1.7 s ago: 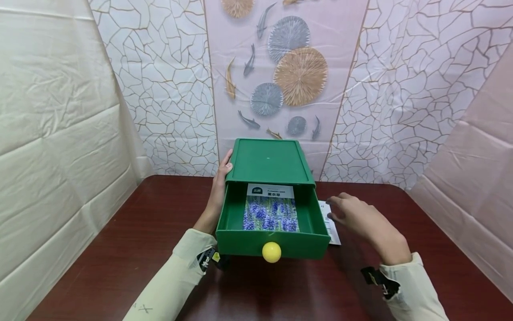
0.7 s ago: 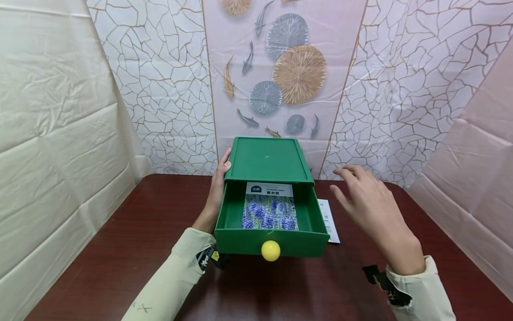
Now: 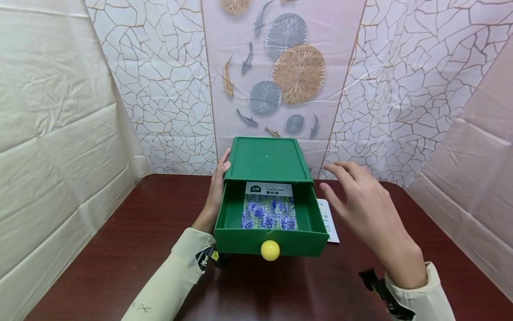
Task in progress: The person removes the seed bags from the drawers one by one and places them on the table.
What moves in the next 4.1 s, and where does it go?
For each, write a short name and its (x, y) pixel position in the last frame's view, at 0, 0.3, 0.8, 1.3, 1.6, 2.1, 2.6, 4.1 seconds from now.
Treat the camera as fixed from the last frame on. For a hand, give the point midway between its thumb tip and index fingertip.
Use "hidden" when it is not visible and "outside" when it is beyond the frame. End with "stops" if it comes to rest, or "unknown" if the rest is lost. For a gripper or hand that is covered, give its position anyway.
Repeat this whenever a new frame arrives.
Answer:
right hand: (328, 178) (315, 186) (302, 198) (292, 205) (285, 211) (281, 220) (270, 220) (267, 221)

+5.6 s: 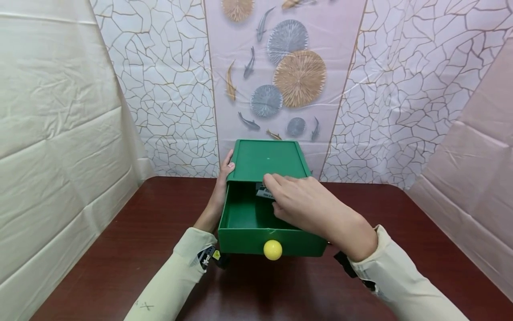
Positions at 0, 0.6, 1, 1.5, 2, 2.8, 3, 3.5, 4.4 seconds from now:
lavender seed packet: (265, 192) (274, 189) (276, 193) (275, 199) (280, 203) (292, 206) (300, 205) (315, 196) (323, 178)
right hand: (281, 196) (288, 188) (291, 196) (296, 200) (303, 208) (324, 218) (332, 215) (350, 209) (342, 190)

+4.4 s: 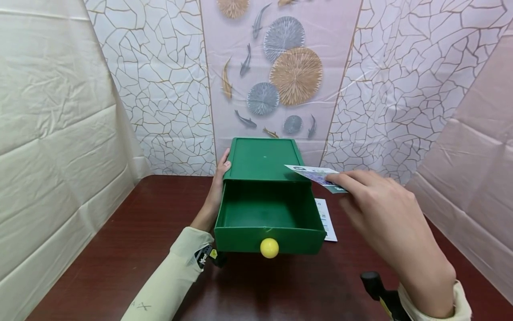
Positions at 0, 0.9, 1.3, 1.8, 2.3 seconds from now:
lavender seed packet: (319, 177) (321, 171) (322, 181) (321, 190) (323, 196)
right hand: (338, 188) (339, 183) (338, 186) (335, 194) (333, 199)

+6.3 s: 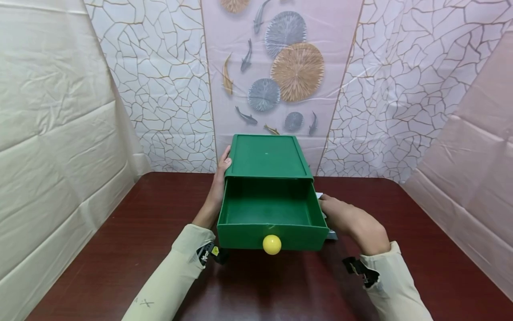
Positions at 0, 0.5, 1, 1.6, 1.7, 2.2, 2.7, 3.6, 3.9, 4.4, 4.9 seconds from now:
lavender seed packet: (328, 223) (319, 214) stops
green drawer with yellow knob: (272, 220) (272, 220) (272, 220) (272, 220) (272, 220) (272, 220) (272, 220) (271, 219) (271, 215) (269, 204) (269, 197)
right hand: (313, 214) (318, 205) (321, 192) (307, 195) (302, 198) (288, 211) (274, 235) (275, 253) (274, 247) (275, 231) (275, 211)

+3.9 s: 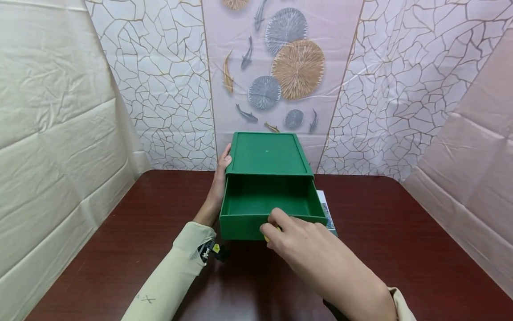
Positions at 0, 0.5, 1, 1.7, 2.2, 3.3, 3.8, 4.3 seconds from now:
green drawer with yellow knob: (272, 212) (270, 202) (269, 194) (269, 189) stops
right hand: (275, 244) (276, 228) (276, 208) (270, 201) (267, 200) (265, 194) (265, 207) (272, 218)

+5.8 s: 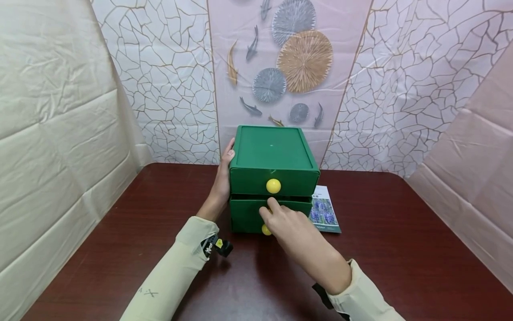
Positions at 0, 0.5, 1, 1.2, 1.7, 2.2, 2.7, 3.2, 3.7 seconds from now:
green drawer with yellow knob: (269, 210) (269, 213) (269, 214) (270, 215) (272, 218) (273, 220) stops
right hand: (277, 221) (277, 225) (275, 227) (276, 229) (279, 234) (280, 239) (281, 244) (283, 248) (271, 245)

